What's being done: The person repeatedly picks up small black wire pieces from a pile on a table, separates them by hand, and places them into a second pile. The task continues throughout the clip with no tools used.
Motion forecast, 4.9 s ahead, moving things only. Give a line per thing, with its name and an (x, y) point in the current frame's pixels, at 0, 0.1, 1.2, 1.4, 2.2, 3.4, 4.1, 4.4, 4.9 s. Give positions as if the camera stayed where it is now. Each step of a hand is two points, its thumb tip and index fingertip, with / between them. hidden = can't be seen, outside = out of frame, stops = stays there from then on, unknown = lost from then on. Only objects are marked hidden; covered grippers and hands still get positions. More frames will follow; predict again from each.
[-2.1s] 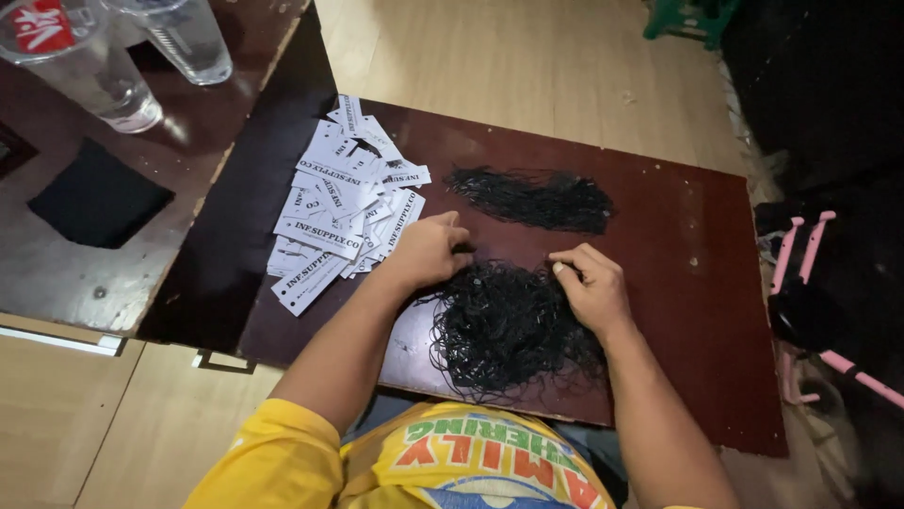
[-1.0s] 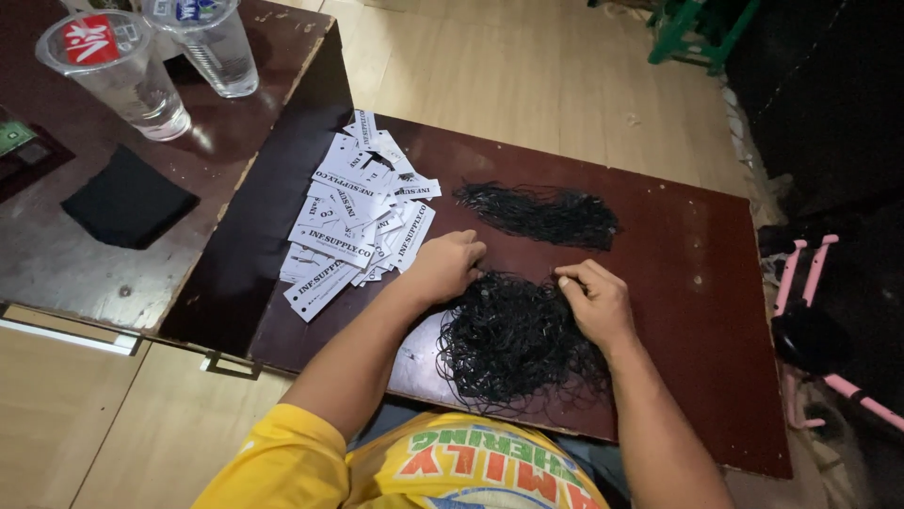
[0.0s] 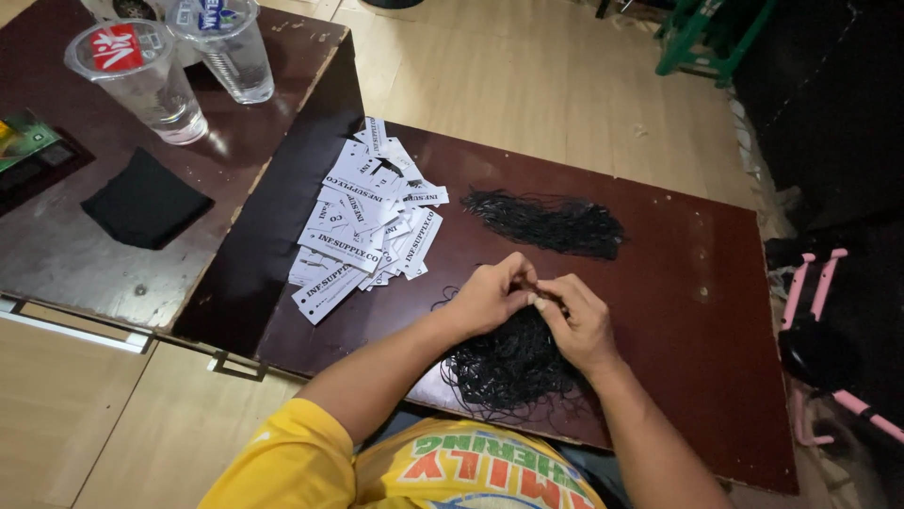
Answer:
thin black wire piece: (534, 291) (533, 291) (540, 291) (540, 290) (546, 254) (536, 250) (537, 246) (545, 251) (539, 257)
left hand: (534, 298)/(532, 279) (533, 298)/(534, 283) (532, 290)/(535, 289) (528, 284)/(532, 289) (480, 238)/(481, 241) (480, 241)/(469, 238) (466, 234)/(467, 229) (472, 241)/(475, 239) (482, 251)/(479, 237)
right hand: (538, 297)/(536, 283) (534, 299)/(533, 284) (550, 291)/(549, 289) (550, 293)/(546, 286) (618, 268)/(617, 261) (601, 271)/(602, 264) (613, 271)/(609, 261) (627, 277)/(620, 262) (611, 285)/(600, 273)

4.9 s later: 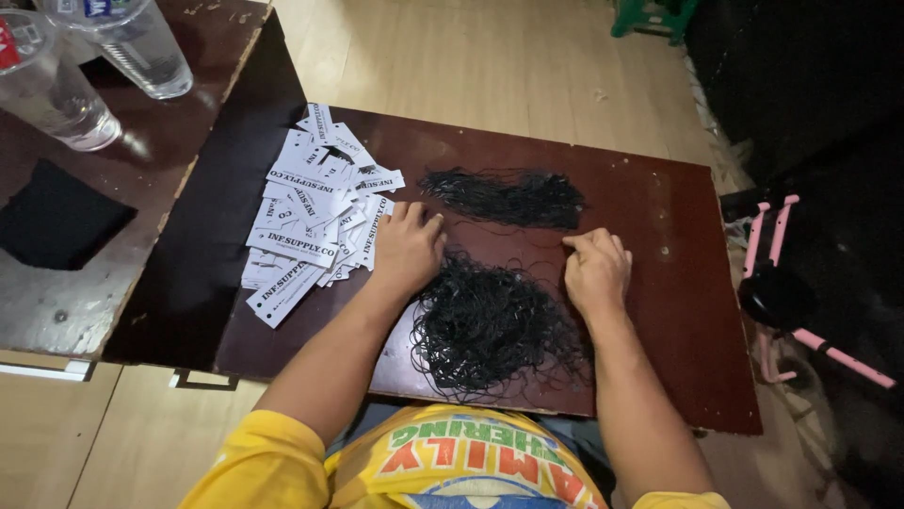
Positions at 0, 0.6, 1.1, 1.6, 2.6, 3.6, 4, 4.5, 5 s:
thin black wire piece: hidden hidden hidden hidden (526, 269) (520, 260) (530, 272) (528, 254) (542, 254)
left hand: (444, 235)/(440, 220) (461, 242)/(443, 213) (454, 237)/(448, 207) (462, 236)/(470, 221) (519, 269)/(521, 264) (500, 248)/(497, 248) (525, 277)/(527, 270) (489, 250)/(485, 254) (512, 253)/(518, 255)
right hand: (577, 256)/(565, 245) (571, 255)/(566, 243) (563, 248)/(567, 231) (522, 282)/(519, 274) (543, 254)/(537, 251) (540, 265)/(545, 255) (538, 262)/(530, 255) (571, 243)/(566, 240) (576, 239)/(581, 230)

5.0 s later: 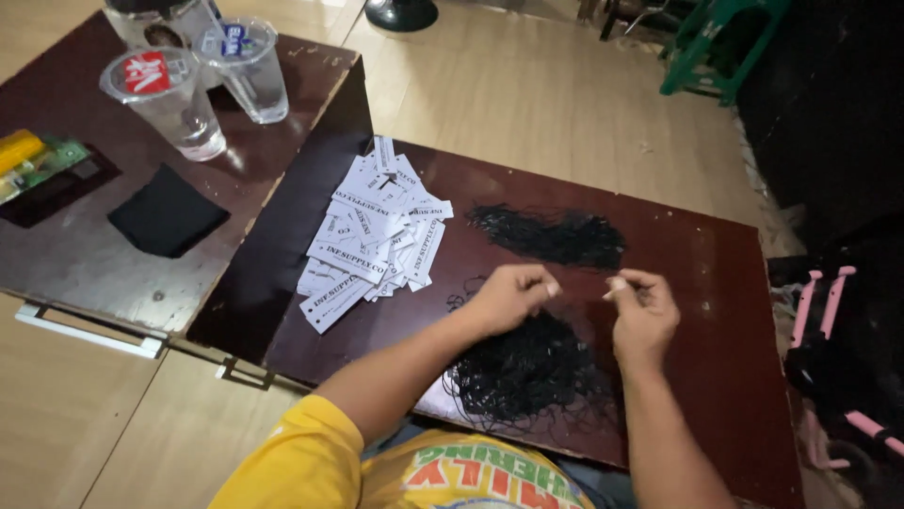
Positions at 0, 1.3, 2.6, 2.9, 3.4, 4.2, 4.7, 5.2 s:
thin black wire piece: (582, 293) (549, 266) (546, 270) (544, 270) (545, 265) hidden hidden hidden
left hand: (552, 288)/(558, 292) (489, 248)/(482, 246) (500, 264)/(491, 255) (499, 265)/(490, 253) (504, 267)/(494, 240) (517, 302)/(501, 289) (518, 303)/(509, 296) (521, 313)/(512, 300)
right hand: (617, 283)/(623, 274) (616, 279)/(615, 277) (597, 292)/(596, 282) (595, 290)/(595, 279) (592, 289)/(596, 273) (564, 313)/(562, 307) (559, 323)/(559, 318) (559, 322)/(562, 325)

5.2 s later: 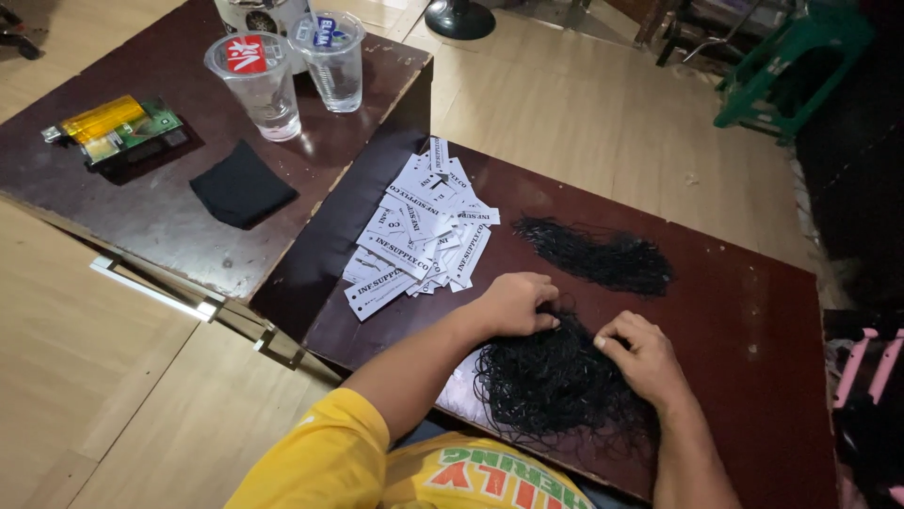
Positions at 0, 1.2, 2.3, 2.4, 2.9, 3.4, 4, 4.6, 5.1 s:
thin black wire piece: hidden hidden (590, 323) (590, 321) (577, 324) (577, 325) (586, 312) (597, 290) (610, 305)
left hand: (556, 325)/(549, 311) (563, 307)/(570, 300) (580, 322)/(584, 309) (579, 321)/(584, 309) (577, 319)/(581, 308) (574, 315)/(584, 305) (561, 301)/(570, 284) (551, 271)/(554, 273) (561, 295)/(567, 282)
right hand: (595, 340)/(597, 343) (602, 327)/(598, 316) (600, 320)/(595, 315) (602, 316)/(603, 306) (583, 323)/(584, 320) (580, 325)/(585, 321) (614, 315)/(616, 314) (652, 309)/(654, 306) (673, 309)/(671, 308)

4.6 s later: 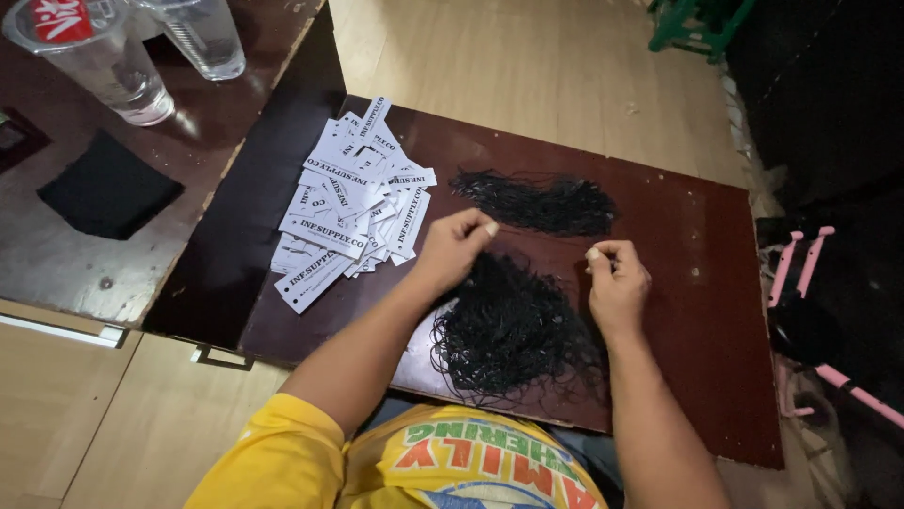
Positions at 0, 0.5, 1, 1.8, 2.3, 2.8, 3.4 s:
thin black wire piece: (541, 242) (555, 256) (571, 267) (542, 275) (532, 237) (532, 236) (533, 245)
left hand: (492, 230)/(496, 232) (504, 254)/(509, 239) (508, 266)/(517, 255) (545, 306)/(557, 259) (480, 223)/(472, 221) (460, 218)/(464, 210) (487, 248)/(475, 228)
right hand: (596, 253)/(598, 250) (617, 250)/(614, 249) (653, 252)/(655, 249) (545, 271)/(543, 266) (591, 252)/(594, 247) (609, 252)/(607, 243) (597, 268)/(587, 260)

